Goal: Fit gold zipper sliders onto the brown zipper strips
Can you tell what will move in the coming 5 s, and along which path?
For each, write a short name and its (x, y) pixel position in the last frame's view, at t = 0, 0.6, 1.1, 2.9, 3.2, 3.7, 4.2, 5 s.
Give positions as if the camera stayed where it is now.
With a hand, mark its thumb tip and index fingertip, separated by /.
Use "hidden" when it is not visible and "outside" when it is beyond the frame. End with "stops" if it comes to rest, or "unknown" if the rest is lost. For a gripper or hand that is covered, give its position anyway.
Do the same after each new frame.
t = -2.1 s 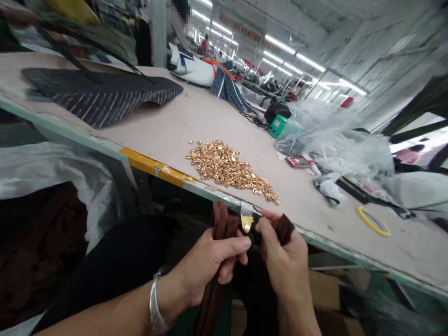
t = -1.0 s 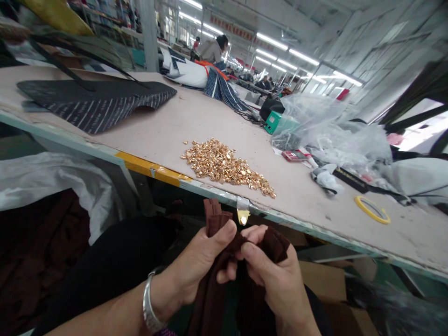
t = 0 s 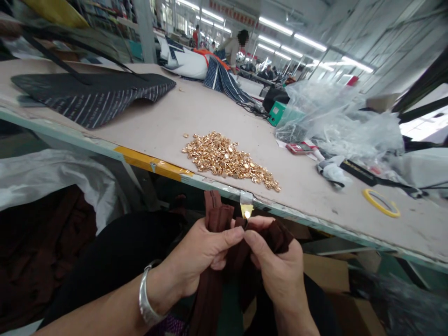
bunch of brown zipper strips: (214, 233) (214, 224) (218, 220) (222, 203) (218, 203) (219, 217) (215, 218) (219, 226)
bunch of brown zipper strips with sliders: (276, 241) (272, 233) (267, 229) (264, 191) (253, 190) (296, 205) (257, 182) (271, 241)
left hand: (247, 227)/(236, 235) (247, 221)/(237, 228) (249, 217)/(240, 224) (253, 203)/(244, 209) (252, 203)/(245, 207) (248, 217)/(241, 236) (241, 216)/(237, 227) (246, 219)/(242, 227)
right hand: (246, 231)/(246, 226) (253, 225)/(260, 235) (250, 218)/(256, 230) (257, 186)/(257, 193) (246, 181)/(245, 189) (269, 190)/(272, 201) (250, 176)/(252, 181) (251, 232)/(244, 225)

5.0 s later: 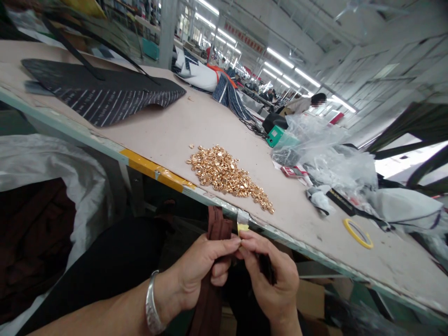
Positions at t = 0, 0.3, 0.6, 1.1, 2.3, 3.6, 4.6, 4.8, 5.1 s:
bunch of brown zipper strips: (216, 245) (215, 244) (217, 242) (227, 253) (214, 248) (217, 233) (217, 230) stops
bunch of brown zipper strips with sliders: (266, 266) (262, 265) (270, 251) (270, 268) (266, 267) (264, 250) stops
left hand: (244, 241)/(238, 248) (242, 239)/(237, 246) (240, 245)/(238, 253) (253, 291)/(246, 281) (245, 246)/(235, 254) (249, 241)/(238, 249) (248, 233)/(238, 240) (247, 234)/(235, 239) (245, 235)/(232, 240)
right hand: (246, 254)/(242, 248) (243, 253)/(240, 247) (246, 242)/(247, 237) (243, 258)/(243, 266) (244, 256)/(242, 257) (247, 240)/(247, 253) stops

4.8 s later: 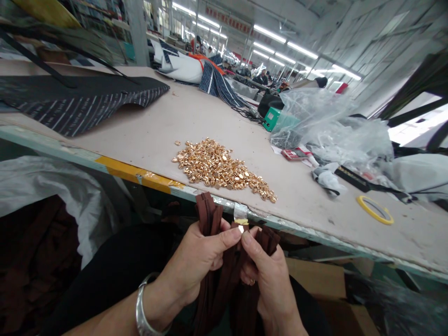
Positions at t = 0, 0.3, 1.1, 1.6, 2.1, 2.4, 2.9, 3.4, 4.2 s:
bunch of brown zipper strips: (208, 230) (207, 230) (207, 232) (208, 231) (207, 232) (211, 229) (211, 237) (208, 240) (209, 252)
bunch of brown zipper strips with sliders: (265, 246) (266, 246) (268, 246) (269, 233) (264, 204) (252, 216) (291, 217) (272, 211) (263, 238)
gold zipper slider: hidden hidden hidden hidden hidden hidden hidden (259, 199) (235, 227)
left hand: (244, 230)/(231, 237) (241, 232)/(229, 239) (243, 234)/(230, 241) (241, 222)/(233, 238) (239, 215)/(233, 231) (248, 226)/(242, 230) (242, 239)/(236, 253) (238, 242)/(234, 248) (229, 235)/(237, 261)
right hand: (244, 232)/(246, 249) (244, 234)/(248, 249) (244, 234)/(250, 251) (245, 222)/(246, 236) (249, 194)/(254, 208) (235, 205)/(232, 208) (268, 203)/(270, 209) (258, 204)/(257, 203) (237, 228)/(236, 232)

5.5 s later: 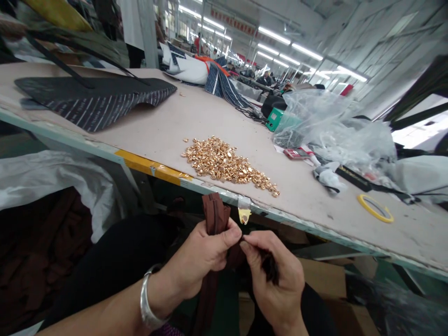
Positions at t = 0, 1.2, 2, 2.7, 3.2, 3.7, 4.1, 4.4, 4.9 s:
bunch of brown zipper strips: (214, 233) (215, 223) (219, 218) (214, 218) (221, 220) (219, 220) (218, 220) stops
bunch of brown zipper strips with sliders: (269, 267) (267, 234) (269, 230) (267, 234) (274, 229) (289, 224) (301, 221) (310, 218) (284, 193)
left hand: (243, 225)/(236, 236) (245, 226)/(235, 234) (246, 217)/(238, 227) (243, 219)/(232, 229) (245, 215)/(239, 227) unknown
right hand: (248, 248)/(243, 247) (249, 224)/(253, 236) (248, 218)/(251, 231) (248, 226)/(253, 236) (251, 216)/(251, 228) unknown

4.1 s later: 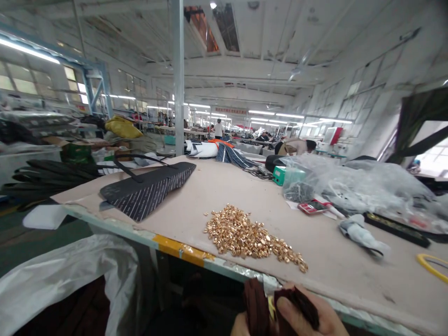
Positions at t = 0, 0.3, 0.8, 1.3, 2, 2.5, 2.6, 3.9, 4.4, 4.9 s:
bunch of brown zipper strips: (246, 310) (244, 310) (245, 314) (244, 324) (248, 326) outside outside (251, 334) (246, 331) (244, 313)
bunch of brown zipper strips with sliders: (340, 307) (350, 302) (311, 262) (312, 330) (300, 311) outside outside outside outside outside
gold zipper slider: hidden hidden hidden (276, 328) (274, 308) stops

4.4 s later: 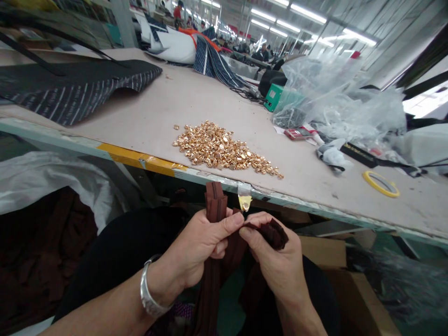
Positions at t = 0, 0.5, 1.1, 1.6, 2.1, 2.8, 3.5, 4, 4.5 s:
bunch of brown zipper strips: (215, 222) (215, 211) (217, 209) (218, 208) (218, 203) (219, 206) (219, 206) (217, 216) (218, 214)
bunch of brown zipper strips with sliders: (273, 235) (268, 225) (268, 220) (269, 219) (269, 216) (272, 214) (270, 185) (302, 198) (275, 175)
left hand: (245, 214)/(234, 227) (245, 212)/(235, 223) (249, 210)/(239, 220) (249, 210)/(238, 221) (250, 204)/(241, 214) (246, 202)/(237, 219) (249, 201)/(243, 206) (247, 210)/(241, 222) (246, 209)/(240, 223)
right hand: (244, 226)/(247, 231) (249, 215)/(252, 229) (251, 214)/(252, 229) (251, 213)/(252, 225) (249, 205)/(251, 218) (250, 200)/(254, 213) (248, 175)/(249, 176) (274, 182)/(282, 194) (264, 171)/(267, 179)

